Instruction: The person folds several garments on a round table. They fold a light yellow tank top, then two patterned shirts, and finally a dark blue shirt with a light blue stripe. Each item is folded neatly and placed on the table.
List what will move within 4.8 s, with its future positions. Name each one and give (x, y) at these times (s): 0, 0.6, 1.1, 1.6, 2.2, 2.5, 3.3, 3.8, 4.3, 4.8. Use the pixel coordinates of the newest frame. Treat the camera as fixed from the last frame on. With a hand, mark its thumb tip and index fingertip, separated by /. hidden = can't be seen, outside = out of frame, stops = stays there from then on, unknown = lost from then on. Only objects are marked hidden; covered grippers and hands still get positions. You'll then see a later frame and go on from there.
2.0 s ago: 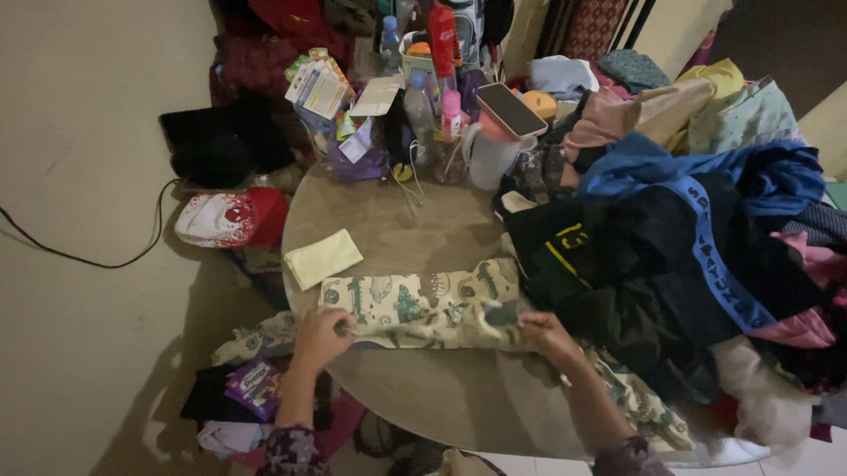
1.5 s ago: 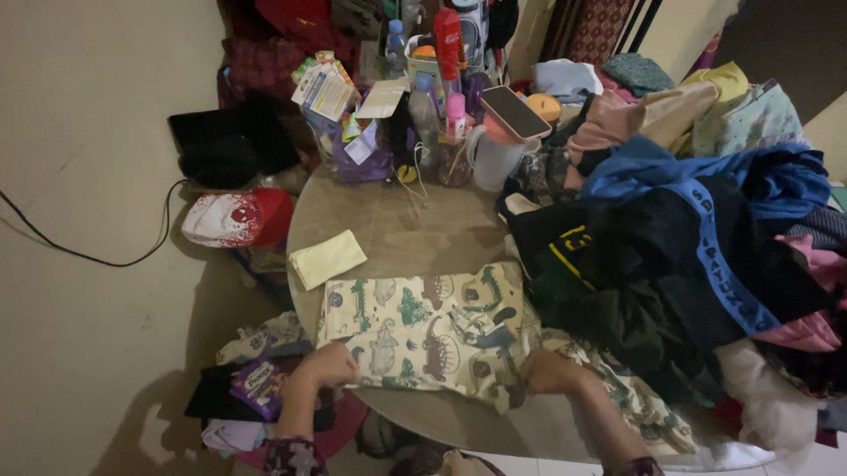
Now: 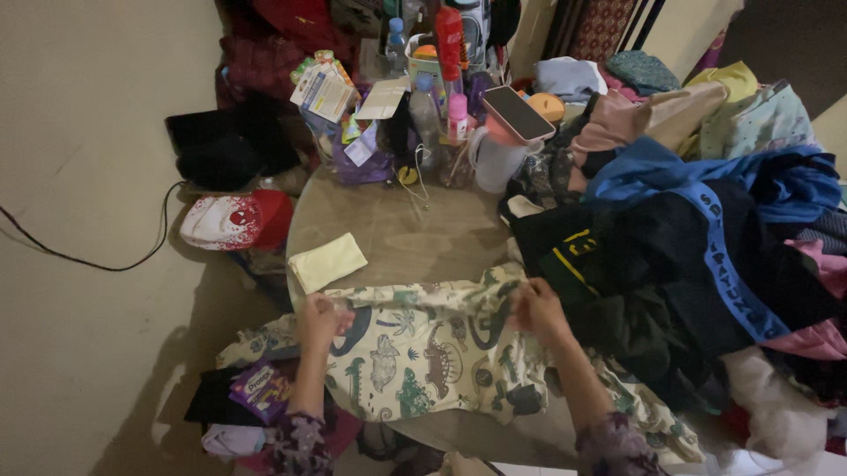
cream dinosaur-print shirt: (430, 346) (425, 336) (425, 335) (424, 337) (422, 339) (424, 338) (408, 310) (411, 301) (410, 299) (409, 289)
left hand: (329, 300)/(331, 300) (355, 279)/(335, 259) (337, 301)/(327, 297) (336, 299)/(329, 304) (339, 295)/(333, 290) (332, 289)/(324, 284) (356, 295)/(329, 269) (424, 382)/(424, 363) (345, 358)/(355, 344) (309, 318)/(306, 314)
right hand: (525, 287)/(518, 283) (492, 261)/(506, 234) (512, 281)/(514, 267) (517, 308)/(522, 291) (494, 276)/(488, 270) (490, 246)/(495, 236) (471, 288)/(476, 259) (450, 383)/(449, 346) (508, 365)/(495, 348) (504, 291)/(503, 284)

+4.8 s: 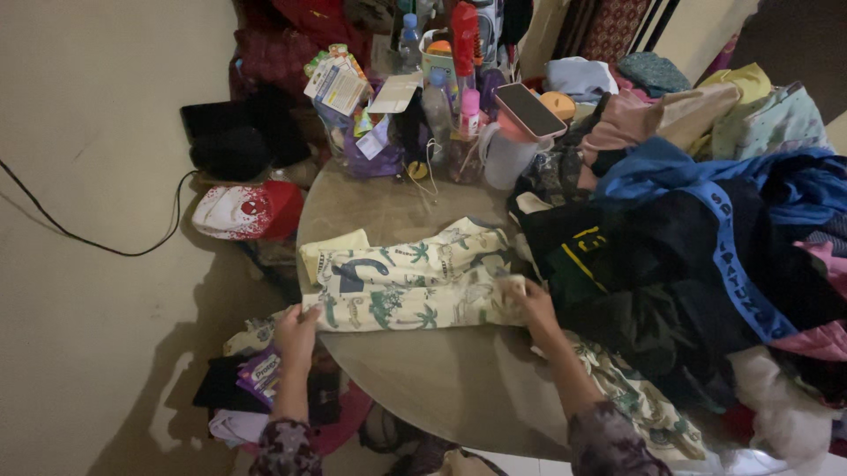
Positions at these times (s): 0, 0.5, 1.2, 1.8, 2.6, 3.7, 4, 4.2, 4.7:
cream dinosaur-print shirt: (416, 284) (414, 290) (414, 313) (415, 314) (421, 316) (423, 324) stops
left hand: (315, 310)/(313, 306) (319, 307)/(316, 317) (321, 325)/(310, 330) (363, 311)/(345, 286) (343, 274)/(329, 271) (329, 287)/(334, 283) (323, 290)/(323, 293) (330, 303)/(315, 292) (330, 307)/(312, 296)
right hand: (510, 289)/(509, 282) (507, 297)/(513, 303) (503, 327)/(513, 329) (457, 333)/(465, 300) (498, 266)/(505, 257) (516, 282)/(502, 281) (511, 306)/(501, 308) (510, 298)/(506, 312) (504, 299)/(507, 291)

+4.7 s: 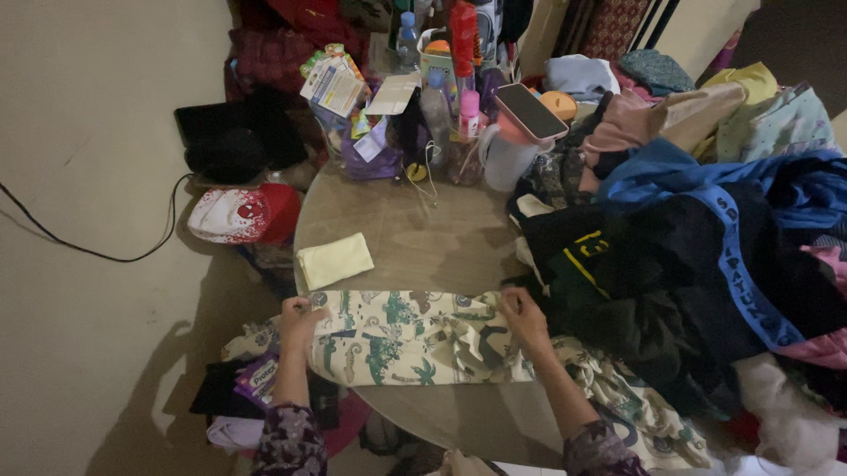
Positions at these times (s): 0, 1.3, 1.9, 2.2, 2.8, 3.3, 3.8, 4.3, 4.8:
cream dinosaur-print shirt: (418, 337) (416, 332) (416, 332) (410, 331) (411, 331) (412, 334) (399, 332) (443, 331) (438, 354)
left hand: (326, 314)/(308, 303) (324, 305)/(328, 288) (348, 304)/(333, 284) (443, 335)/(444, 308) (473, 374)/(475, 367) (478, 385)/(484, 363) (448, 323)/(456, 321) (422, 310)/(453, 305) (420, 329)/(427, 331)
right hand: (502, 305)/(506, 296) (500, 299)/(493, 284) (498, 297)/(504, 277) (496, 293)/(494, 277) (494, 301)/(497, 277) (501, 312)/(501, 292) (511, 331)/(505, 324) (516, 333)/(493, 321) (491, 326)/(488, 333)

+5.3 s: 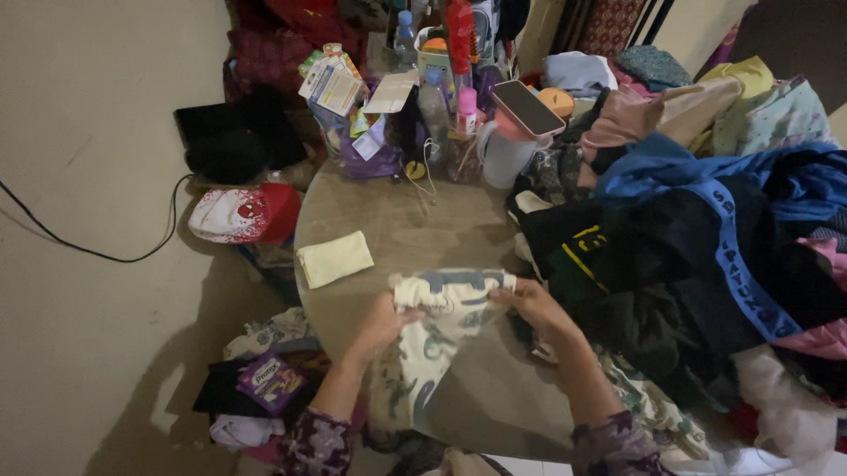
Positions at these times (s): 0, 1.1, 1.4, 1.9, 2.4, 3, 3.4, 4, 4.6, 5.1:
cream dinosaur-print shirt: (434, 328) (443, 265) (439, 292) (440, 308) (440, 301) (440, 302) (440, 303) (448, 335) (449, 324) (445, 336)
left hand: (424, 314)/(424, 303) (420, 302)/(422, 301) (411, 341)/(407, 350) (411, 346)/(407, 352) (398, 320)/(401, 319) (415, 324)/(393, 310) (439, 374)/(432, 322) (405, 346)/(408, 335) (410, 326)/(410, 325) (410, 325)/(411, 337)
right hand: (490, 292)/(484, 293) (489, 298)/(481, 301) (491, 338)/(488, 352) (497, 341)/(496, 355) (488, 315)/(489, 323) (474, 321)/(494, 297) (467, 370)/(462, 322) (496, 338)/(493, 333) (495, 312)/(488, 316) (482, 313)/(493, 321)

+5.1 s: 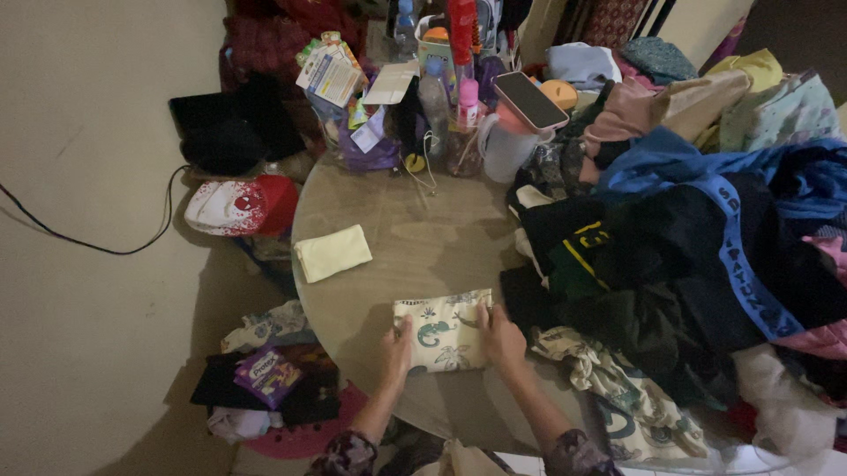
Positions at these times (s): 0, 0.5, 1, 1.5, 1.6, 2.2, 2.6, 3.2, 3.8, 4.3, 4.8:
cream dinosaur-print shirt: (443, 332) (442, 334) (446, 333) (446, 332) (444, 332) (435, 335) (402, 310) (346, 256) (332, 246) (331, 241) (339, 243)
left hand: (408, 320)/(409, 332) (396, 305)/(405, 310) (434, 322)/(430, 294) (432, 335)/(409, 304) (421, 335)/(391, 312) (397, 333)/(388, 325) (355, 314)/(357, 306) (307, 279)/(290, 256) (295, 261)/(281, 249) (323, 262)/(305, 234) (330, 264)/(318, 242)
right hand: (481, 309)/(492, 317) (485, 305)/(490, 312) (456, 323)/(460, 287) (472, 328)/(485, 302) (478, 331)/(496, 304) (466, 325)/(470, 327) (433, 300)/(433, 300) (377, 244)/(382, 236) (362, 236)/(367, 224) (352, 252)/(345, 226) (359, 273)/(351, 244)

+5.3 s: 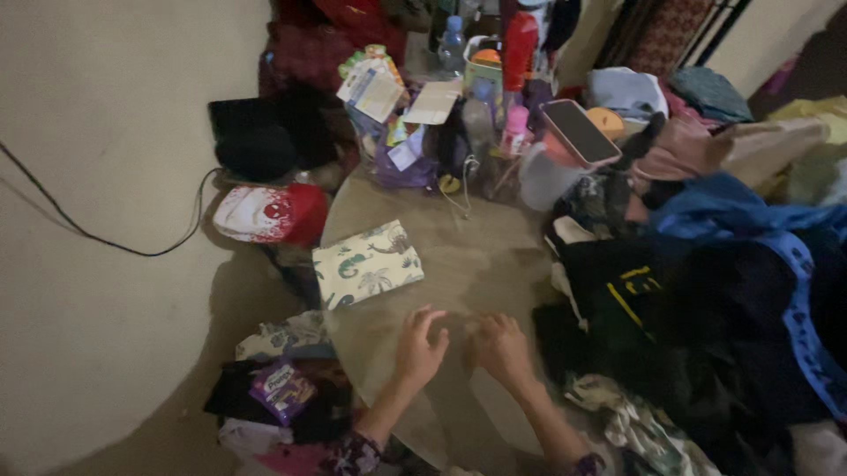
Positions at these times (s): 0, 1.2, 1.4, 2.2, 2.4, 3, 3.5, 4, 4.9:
small cream dinosaur-print garment: (635, 430) (708, 463) (708, 463) (669, 444) (621, 403) (529, 347) (494, 319) (484, 345) (491, 347)
left hand: (446, 330)/(440, 311) (604, 412)/(609, 392) (605, 411)/(607, 397) (600, 391)/(595, 370) (587, 381)/(584, 357) (461, 309)/(455, 301) (417, 315)/(412, 306) (409, 359)/(384, 366) (405, 308)/(405, 302)
right hand: (479, 336)/(479, 317) (632, 415)/(659, 403) (646, 413)/(662, 406) (615, 423)/(622, 402) (607, 425)/(639, 386) (602, 387)/(613, 361) (585, 351)/(566, 330) (560, 389)/(561, 360) (582, 344)/(580, 343)

